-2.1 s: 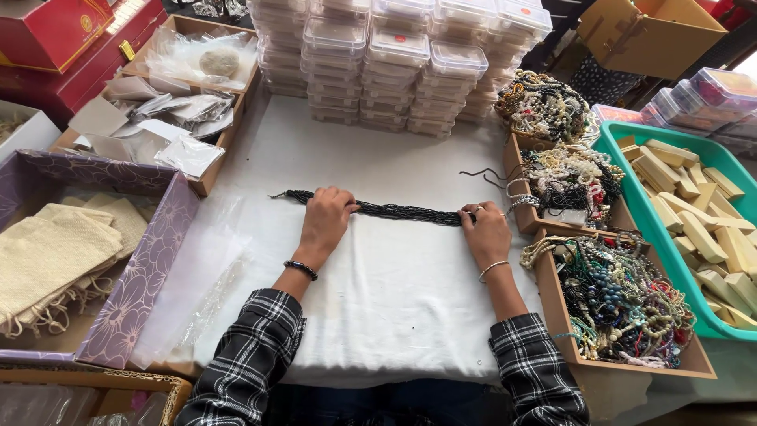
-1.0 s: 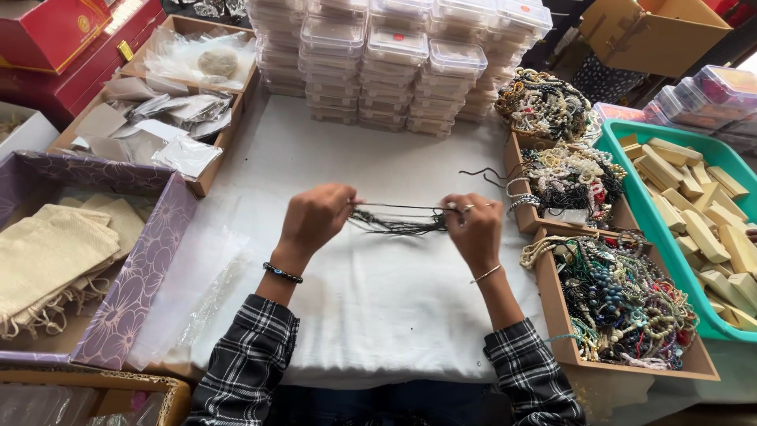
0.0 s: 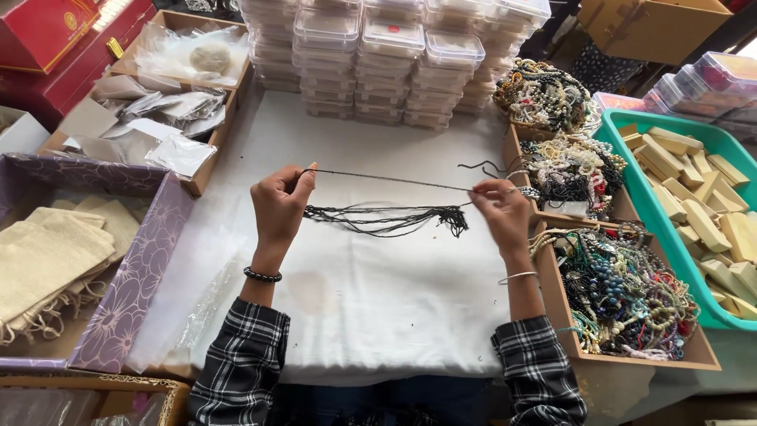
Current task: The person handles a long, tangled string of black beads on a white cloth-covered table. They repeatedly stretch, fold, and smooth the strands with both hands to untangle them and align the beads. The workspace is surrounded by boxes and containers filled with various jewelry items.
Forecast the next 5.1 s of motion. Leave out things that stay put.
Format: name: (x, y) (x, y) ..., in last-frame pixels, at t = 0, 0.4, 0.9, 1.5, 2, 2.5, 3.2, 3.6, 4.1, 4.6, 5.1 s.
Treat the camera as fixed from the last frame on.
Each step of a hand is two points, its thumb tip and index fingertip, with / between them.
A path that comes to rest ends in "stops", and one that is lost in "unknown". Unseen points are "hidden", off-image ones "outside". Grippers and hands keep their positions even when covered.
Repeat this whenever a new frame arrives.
bundle of black bead strands: (381, 219) (391, 212) (387, 243) (389, 230) (385, 230) (384, 229) (389, 177) (385, 198) (385, 205) stops
left hand: (313, 168)/(312, 188) (330, 180)/(323, 189) (328, 174)/(329, 187) (318, 176)/(313, 183) (336, 209)/(340, 213) (327, 201)/(324, 199) (255, 159)/(257, 168) (277, 182)/(268, 186) (375, 229)/(379, 206) (365, 233)/(375, 205) (373, 230)/(381, 214)
right hand: (473, 196)/(474, 190) (493, 196)/(490, 190) (479, 192)/(471, 190) (483, 196)/(477, 183) (442, 220)/(445, 215) (451, 225)/(451, 222) (519, 184)/(522, 179) (493, 200)/(495, 198) (408, 227)/(402, 210) (412, 231)/(403, 224) (410, 230)/(408, 222)

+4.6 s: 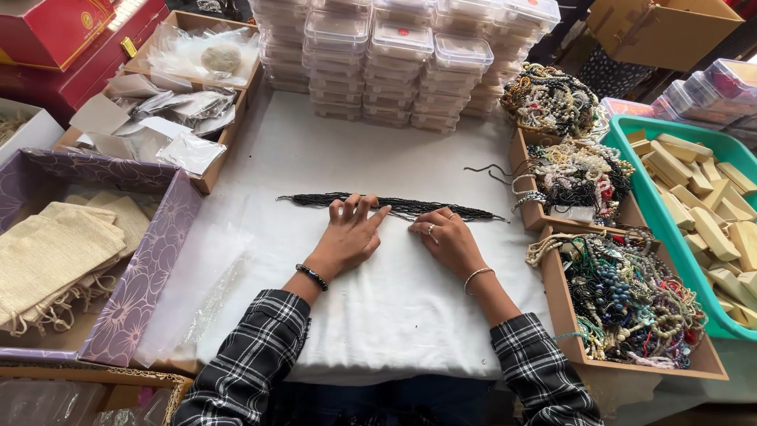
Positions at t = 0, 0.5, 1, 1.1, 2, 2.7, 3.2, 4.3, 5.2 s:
left hand: (373, 235)/(382, 208) (380, 232)/(389, 217) (381, 232)/(383, 214) (382, 232)/(384, 213) (377, 237)/(389, 222) (377, 239)/(398, 224) (378, 236)/(385, 215) (377, 236)/(386, 216) (377, 237)/(392, 227)

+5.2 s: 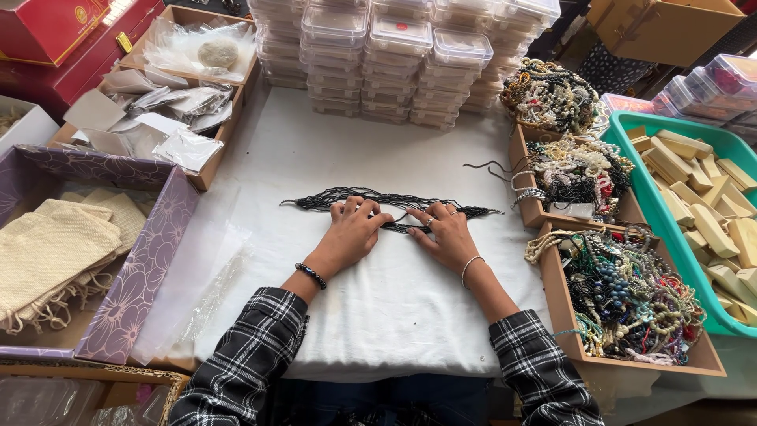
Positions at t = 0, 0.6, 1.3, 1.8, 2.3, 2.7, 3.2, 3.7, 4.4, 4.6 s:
right hand: (408, 231)/(408, 211) (409, 232)/(417, 226) (410, 232)/(406, 213) (406, 231)/(413, 206) (405, 231)/(417, 211) (408, 228)/(426, 221) (408, 234)/(420, 231) (407, 234)/(420, 227) (405, 232)/(420, 205) (405, 232)/(423, 200)

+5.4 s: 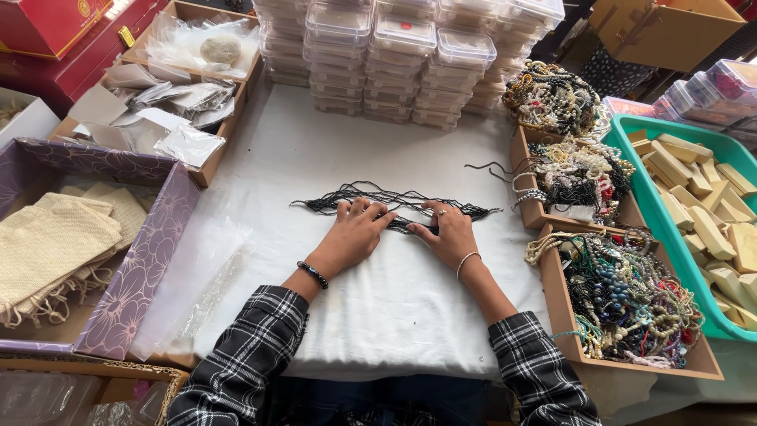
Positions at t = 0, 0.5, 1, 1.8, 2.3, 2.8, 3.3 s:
bundle of black bead strands: (400, 211) (401, 216) (401, 218) (400, 225) stops
right hand: (411, 225)/(425, 208) (434, 213)/(434, 206) (434, 222)/(432, 221) (430, 211)/(419, 221) (419, 221)/(416, 228) (413, 228)/(416, 226) (413, 224)/(412, 213)

